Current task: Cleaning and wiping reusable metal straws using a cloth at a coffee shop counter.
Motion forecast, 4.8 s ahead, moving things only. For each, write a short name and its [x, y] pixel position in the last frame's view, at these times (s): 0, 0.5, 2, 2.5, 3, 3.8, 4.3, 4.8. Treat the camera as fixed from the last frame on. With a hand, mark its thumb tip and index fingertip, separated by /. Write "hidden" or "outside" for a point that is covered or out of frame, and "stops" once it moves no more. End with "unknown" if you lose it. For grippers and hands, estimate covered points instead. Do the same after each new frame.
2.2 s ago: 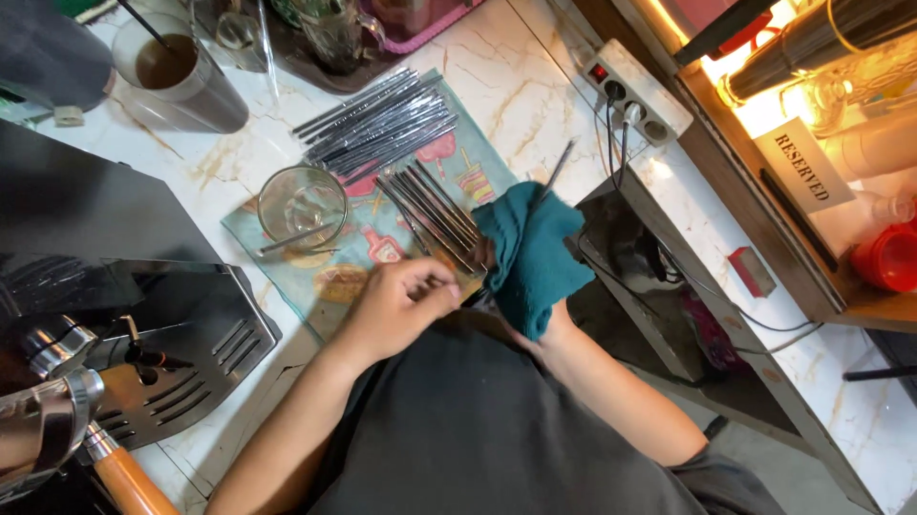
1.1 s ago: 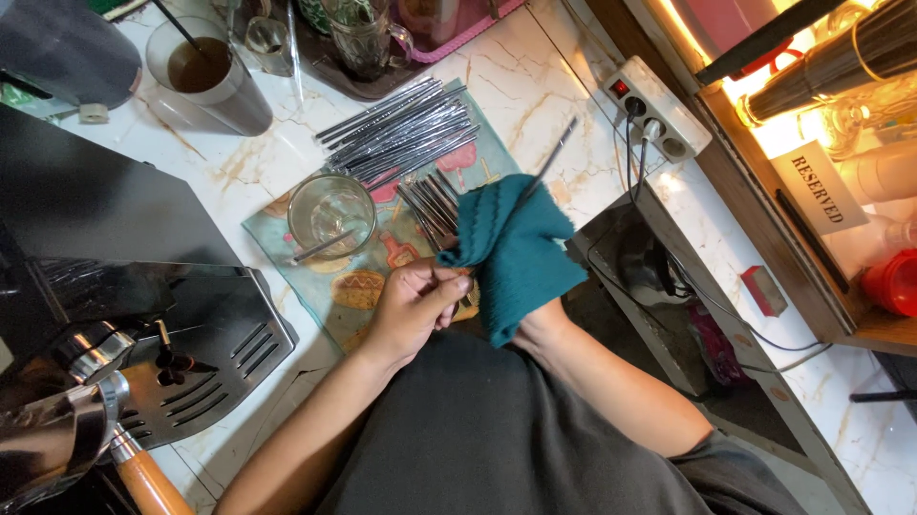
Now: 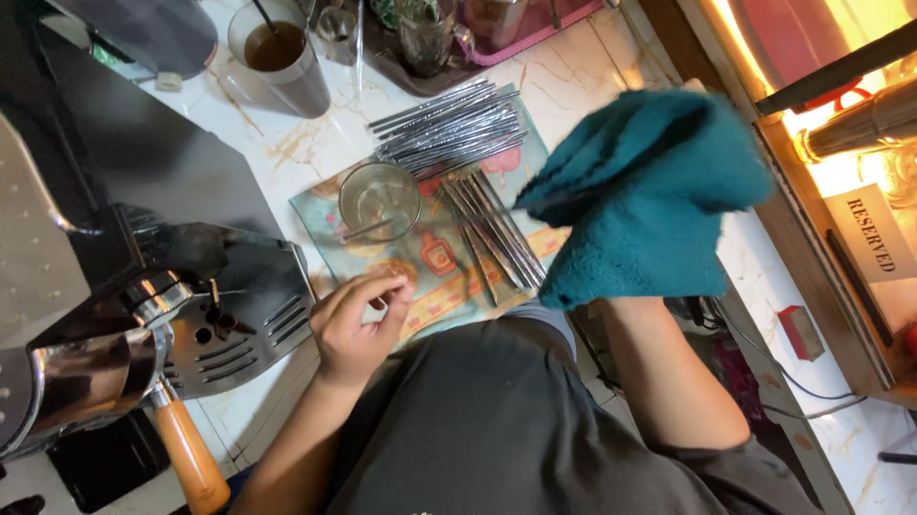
teal cloth: [645, 193] [515, 191] [597, 285] [599, 275] [552, 290] [517, 317] [584, 273] [671, 220]
metal straw: [470, 234] [418, 209] hidden hidden hidden hidden hidden hidden
metal straw: hidden hidden [491, 228] [510, 295] [545, 229] [565, 226] [559, 248] [376, 297]
left hand: [410, 289]/[399, 280] [410, 285]/[410, 285] [497, 267]/[506, 249] [496, 347]/[512, 328] [505, 296]/[516, 323] [479, 311]/[488, 324] [477, 313]/[483, 330] [358, 331]/[358, 351]
right hand: [505, 206]/[503, 174] [447, 219]/[448, 136] [579, 338]/[569, 325] [532, 291]/[514, 290] [500, 299]/[481, 310] [491, 336]/[479, 328] [532, 250]/[534, 240] [667, 185]/[651, 174]

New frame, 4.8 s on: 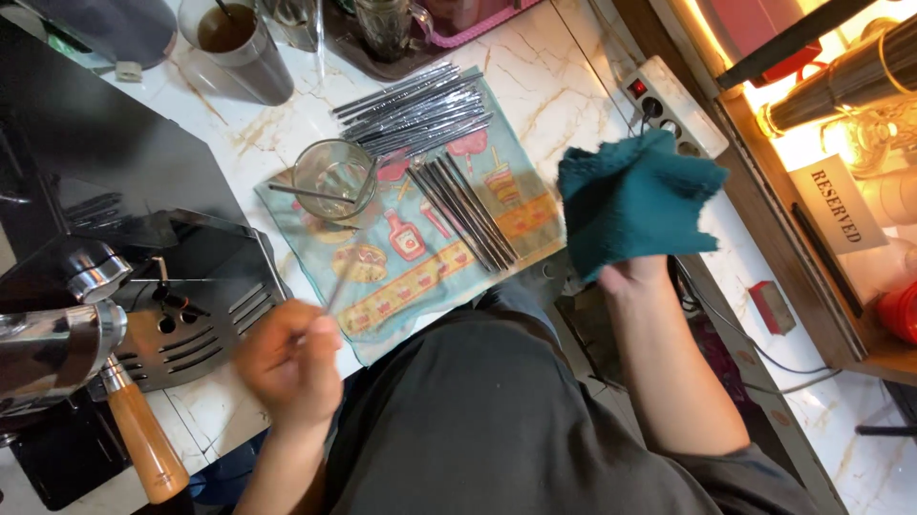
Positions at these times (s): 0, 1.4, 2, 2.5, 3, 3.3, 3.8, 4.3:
teal cloth: [638, 200] [625, 273] [567, 283] [499, 314] [504, 317] [525, 278] [532, 240] [430, 324]
metal straw: [338, 283] [309, 161] stops
metal straw: hidden [464, 226] [438, 303] [516, 251] [534, 237] [509, 256] [466, 278] [454, 223]
left hand: [322, 320]/[324, 340] [468, 242]/[474, 228] [452, 352]/[460, 361] [470, 297]/[474, 320] [465, 317]/[471, 332] [449, 325]/[459, 333] [422, 328]/[423, 322] [389, 332]/[394, 316]
right hand: [633, 166]/[617, 155] [568, 262]/[576, 233] [542, 263]/[531, 230] [480, 312]/[473, 304] [474, 324]/[465, 319] [504, 266]/[492, 244] [530, 222]/[500, 210] [437, 310]/[425, 287]

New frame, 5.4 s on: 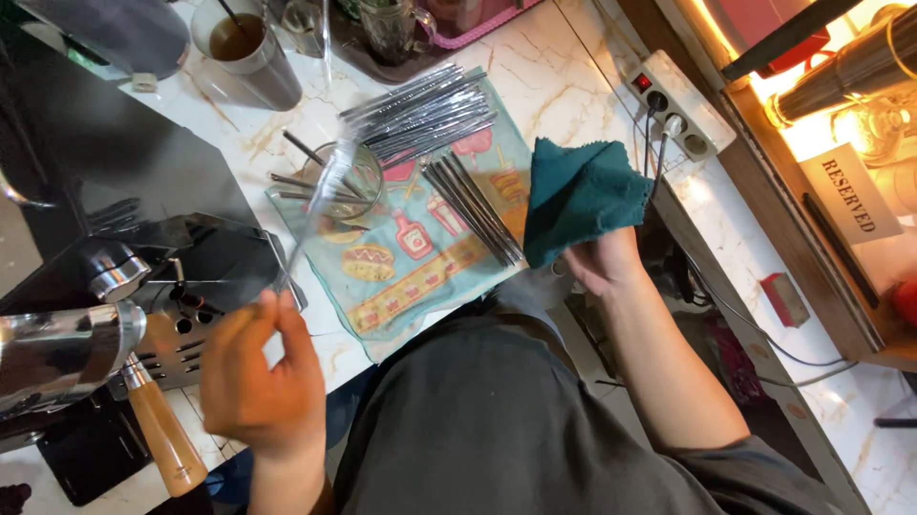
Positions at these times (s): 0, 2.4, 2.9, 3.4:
teal cloth: [580, 196] [602, 268] [729, 388] [747, 500]
metal straw: hidden hidden [747, 386] [759, 456]
right hand: [602, 175]/[570, 162] [611, 281]/[594, 258] [731, 400]/[736, 379] outside/[723, 503]

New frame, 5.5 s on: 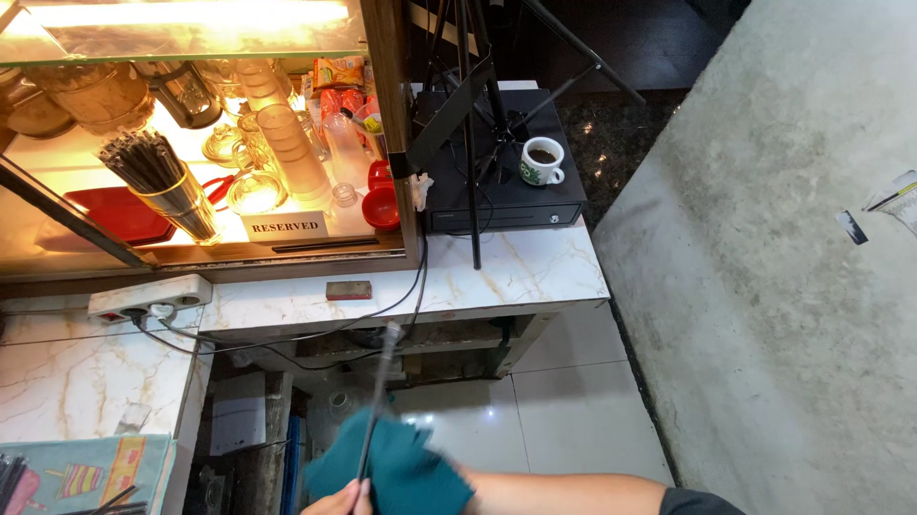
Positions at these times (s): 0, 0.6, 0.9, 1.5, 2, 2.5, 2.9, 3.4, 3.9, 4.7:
teal cloth: [387, 465] [371, 444] [327, 447] [241, 481] [259, 449] [231, 486] [271, 445] [253, 470] outside [191, 504]
metal straw: [375, 412] [368, 461] outside outside outside outside stops
left hand: [356, 489]/[356, 485] outside outside outside outside outside outside outside outside outside
right hand: [402, 439]/[377, 438] [374, 426]/[368, 403] [327, 438]/[313, 428] [233, 473]/[224, 471] [256, 436]/[252, 439] [194, 509]/[195, 491] [233, 432]/[226, 426] [218, 455]/[205, 466] outside [190, 508]/[140, 468]

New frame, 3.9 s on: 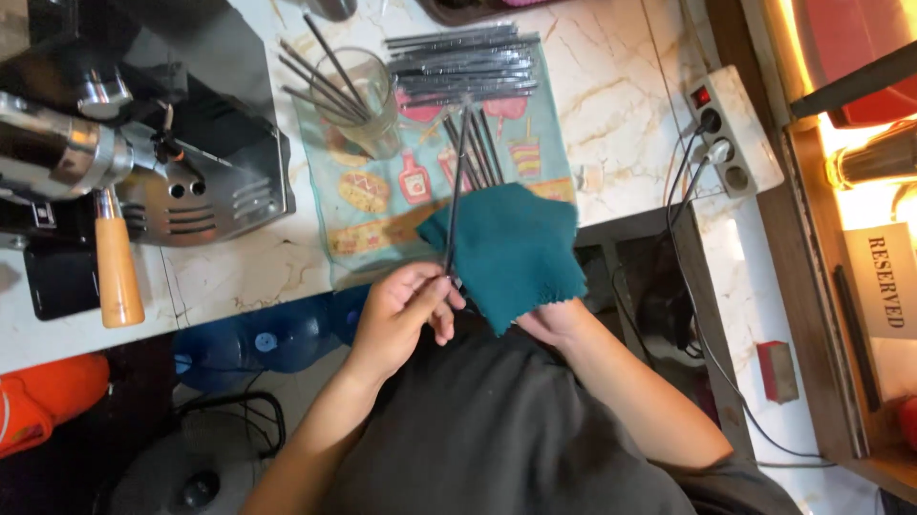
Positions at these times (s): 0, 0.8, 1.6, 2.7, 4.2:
teal cloth: [509, 250] [547, 208] [563, 242] [428, 259] [527, 201]
metal straw: [457, 193] [453, 193] [424, 155] [504, 193] [479, 246]
left hand: [440, 281]/[451, 277] [437, 265]/[449, 271] [424, 261]/[437, 258] [453, 283]/[455, 295] [406, 299]/[411, 303]
right hand: [519, 251]/[483, 238] [539, 205]/[584, 146] [635, 195]/[590, 188] [471, 294]/[462, 290] [565, 185]/[546, 178]

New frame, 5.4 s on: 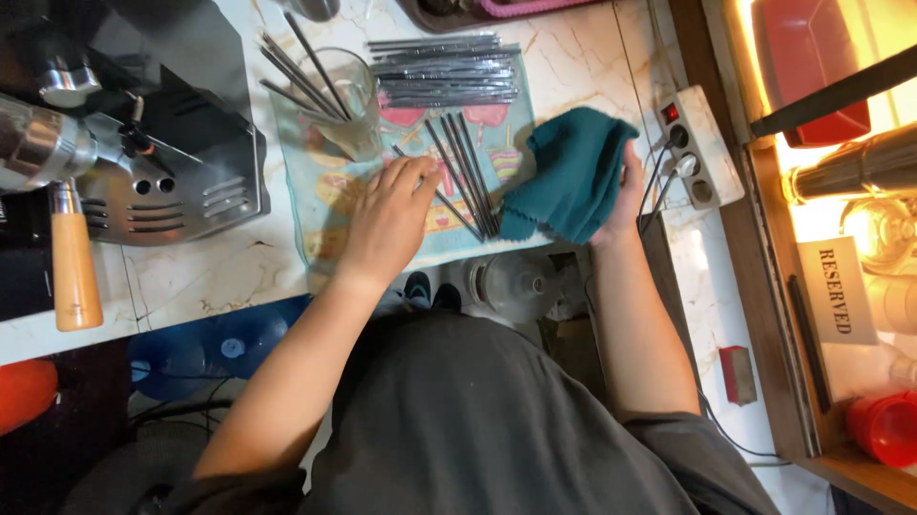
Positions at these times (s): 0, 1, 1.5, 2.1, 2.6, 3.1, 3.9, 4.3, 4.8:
teal cloth: [573, 175] [592, 168] [433, 221] [416, 237] [422, 241] [416, 241] [472, 191] [576, 134] [598, 156]
metal straw: [438, 195] [416, 207] [469, 180] [436, 147] [454, 147] [433, 151] [453, 239] [408, 236] [278, 148]
left hand: [424, 198]/[435, 173] [403, 227]/[396, 222] [403, 250]/[415, 245] [413, 250]/[407, 260] [417, 256]/[419, 264] [415, 260]/[416, 268] [414, 286]/[412, 296] [345, 299]/[347, 302] [221, 176]/[209, 177]
right hand: [632, 143]/[578, 127] [650, 150]/[602, 121] [460, 242]/[441, 212] [429, 248]/[416, 238] [438, 235]/[423, 238] [433, 234]/[415, 238] [502, 183]/[482, 174] [630, 114]/[578, 90] [644, 127]/[607, 115]

